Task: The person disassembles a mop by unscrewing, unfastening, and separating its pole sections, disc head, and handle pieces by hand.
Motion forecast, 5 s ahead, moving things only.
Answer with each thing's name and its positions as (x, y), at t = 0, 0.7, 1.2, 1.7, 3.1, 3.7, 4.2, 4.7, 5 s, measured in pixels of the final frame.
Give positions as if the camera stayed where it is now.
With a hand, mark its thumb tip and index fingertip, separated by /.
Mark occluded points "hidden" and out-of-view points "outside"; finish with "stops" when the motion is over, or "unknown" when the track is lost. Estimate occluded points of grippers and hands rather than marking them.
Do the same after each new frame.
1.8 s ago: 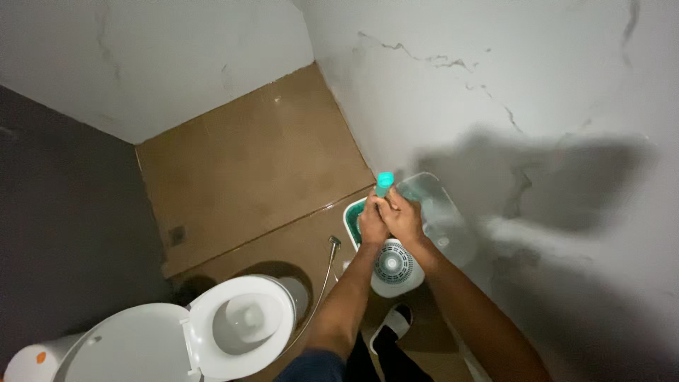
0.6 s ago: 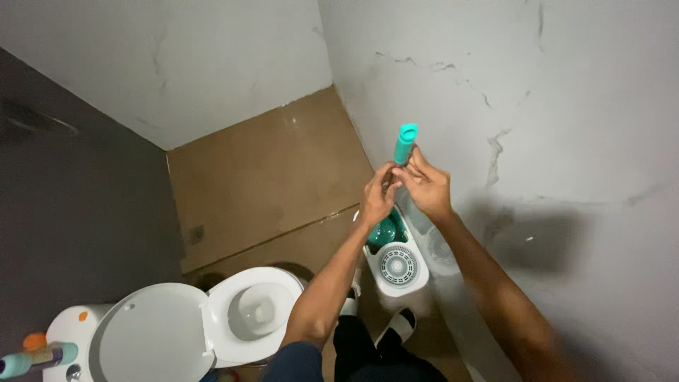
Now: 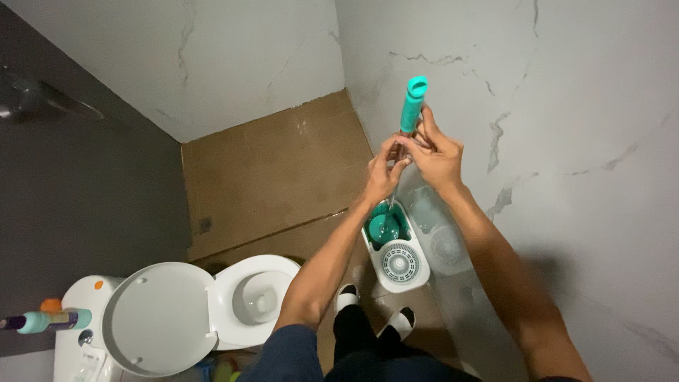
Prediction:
spin mop with steel pole, teal grip and disc head: (397, 175) (393, 171) (394, 164) (398, 161) (389, 166) (383, 171) (385, 175) (388, 179) (390, 176)
left hand: (407, 163)/(399, 135) (400, 158)/(393, 134) (401, 151)/(395, 128) (404, 151)/(399, 129) (398, 164)/(384, 147) (394, 172)/(381, 157) (393, 178)/(384, 165) (399, 181)/(386, 166) (399, 179)/(386, 164)
right hand: (401, 138)/(423, 100) (396, 140)/(416, 104) (397, 133)/(418, 100) (404, 131)/(424, 99) (386, 148)/(397, 126) (383, 157)/(391, 135) (384, 162)/(391, 144) (390, 167)/(396, 148) (389, 166)/(396, 149)

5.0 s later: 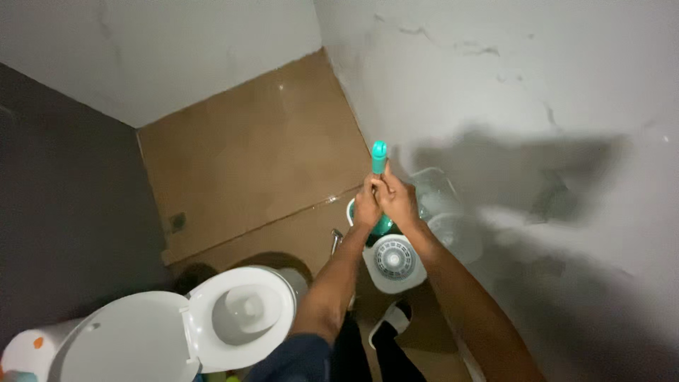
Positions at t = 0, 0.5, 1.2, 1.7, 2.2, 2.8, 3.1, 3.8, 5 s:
spin mop with steel pole, teal grip and disc head: (380, 191) (379, 200) (374, 203) (373, 198) (370, 196) (375, 181) (385, 172) (383, 172) (382, 180)
left hand: (391, 190)/(374, 171) (381, 198)/(371, 173) (386, 171)/(376, 140) (382, 173)/(376, 147) (383, 176)/(377, 157) (390, 164)/(380, 142) (394, 163)/(389, 136) (390, 168)/(382, 153) (384, 181)/(379, 172)
right hand: (377, 181)/(385, 159) (378, 192)/(381, 170) (370, 163)/(394, 107) (366, 165)/(383, 119) (368, 166)/(387, 127) (373, 149)/(393, 107) (385, 144)/(402, 104) (378, 148)/(385, 121) (379, 163)/(384, 157)

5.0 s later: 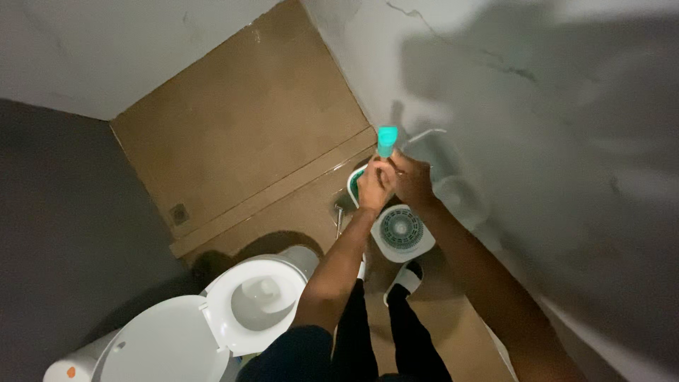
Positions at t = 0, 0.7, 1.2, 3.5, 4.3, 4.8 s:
spin mop with steel pole, teal grip and disc head: (383, 174) (382, 182) (393, 185) outside outside outside
left hand: (385, 170)/(379, 159) (383, 178)/(375, 162) (387, 192)/(389, 163) outside outside outside
right hand: (378, 161)/(384, 154) (377, 176)/(379, 170) (394, 185)/(395, 182) unknown

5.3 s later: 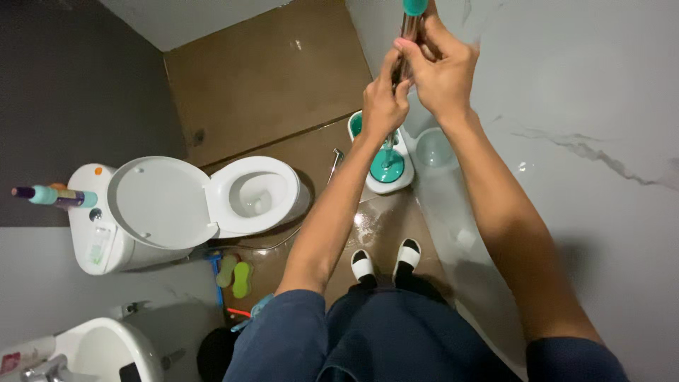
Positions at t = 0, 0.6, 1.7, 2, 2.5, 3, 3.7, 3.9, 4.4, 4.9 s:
spin mop with steel pole, teal grip and disc head: (401, 85) (388, 92) (391, 119) (393, 116) (405, 95) (408, 87) (407, 78) (403, 79) (399, 90) (399, 118)
left hand: (404, 82)/(394, 47) (391, 99)/(381, 73) (399, 119)/(386, 107) (393, 115)/(390, 95) (403, 79)/(394, 46) (410, 71)/(398, 29) (407, 71)/(396, 32) (403, 74)/(390, 38) (396, 92)/(387, 63) (400, 121)/(392, 103)
right hand: (402, 40)/(415, 15) (383, 66)/(396, 43) (385, 103)/(389, 103) (389, 99)/(398, 106) (403, 51)/(414, 37) (405, 33)/(417, 25) (409, 30)/outside (400, 36)/(413, 12) (397, 60)/(410, 30) (397, 105)/(402, 108)

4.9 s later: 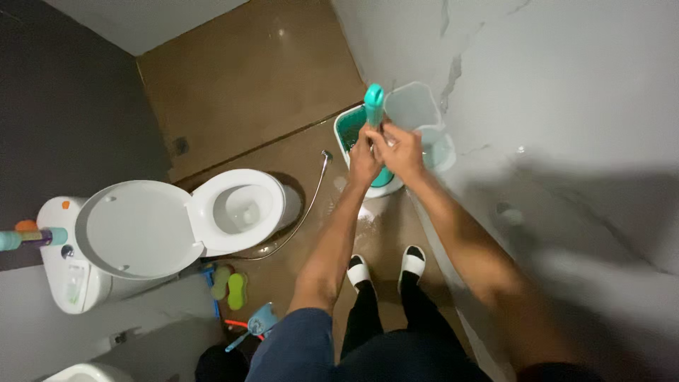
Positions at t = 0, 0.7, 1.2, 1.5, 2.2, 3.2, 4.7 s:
spin mop with steel pole, teal grip and disc head: (377, 141) (374, 143) (369, 115) (370, 115) (372, 121) (375, 127) (370, 132)
left hand: (380, 140)/(370, 121) (374, 138)/(368, 112) (373, 101)/(352, 58) (375, 94)/(353, 47) (377, 102)/(361, 64) (376, 117)/(366, 95) (373, 119)/(361, 91)
right hand: (370, 133)/(378, 135) (367, 129)/(379, 131) (357, 69)/(368, 51) (353, 63)/(367, 51) (360, 83)/(374, 80) (369, 103)/(375, 103) (362, 111)/(372, 105)

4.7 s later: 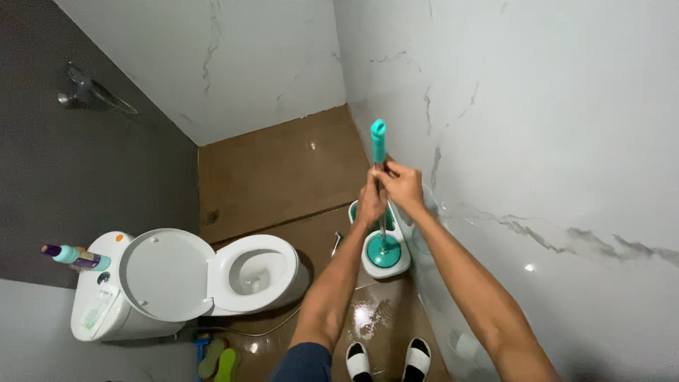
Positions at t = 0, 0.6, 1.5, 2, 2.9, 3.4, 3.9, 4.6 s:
spin mop with steel pole, teal grip and disc head: (381, 193) (385, 175) (383, 170) (384, 173) (384, 201) (384, 207) (383, 196) (382, 176)
left hand: (384, 188)/(376, 168) (389, 164)/(375, 134) (388, 159)/(375, 132) (389, 165)/(377, 143) (391, 201)/(384, 190) (392, 206)/(386, 198) (390, 180)/(384, 164) (383, 156)/(374, 127)
right hand: (377, 172)/(384, 170) (380, 139)/(392, 141) (378, 134)/(388, 131) (382, 145)/(389, 137) (379, 190)/(385, 187) (381, 197)/(388, 200) (378, 172)/(387, 172) (375, 136)/(384, 130)

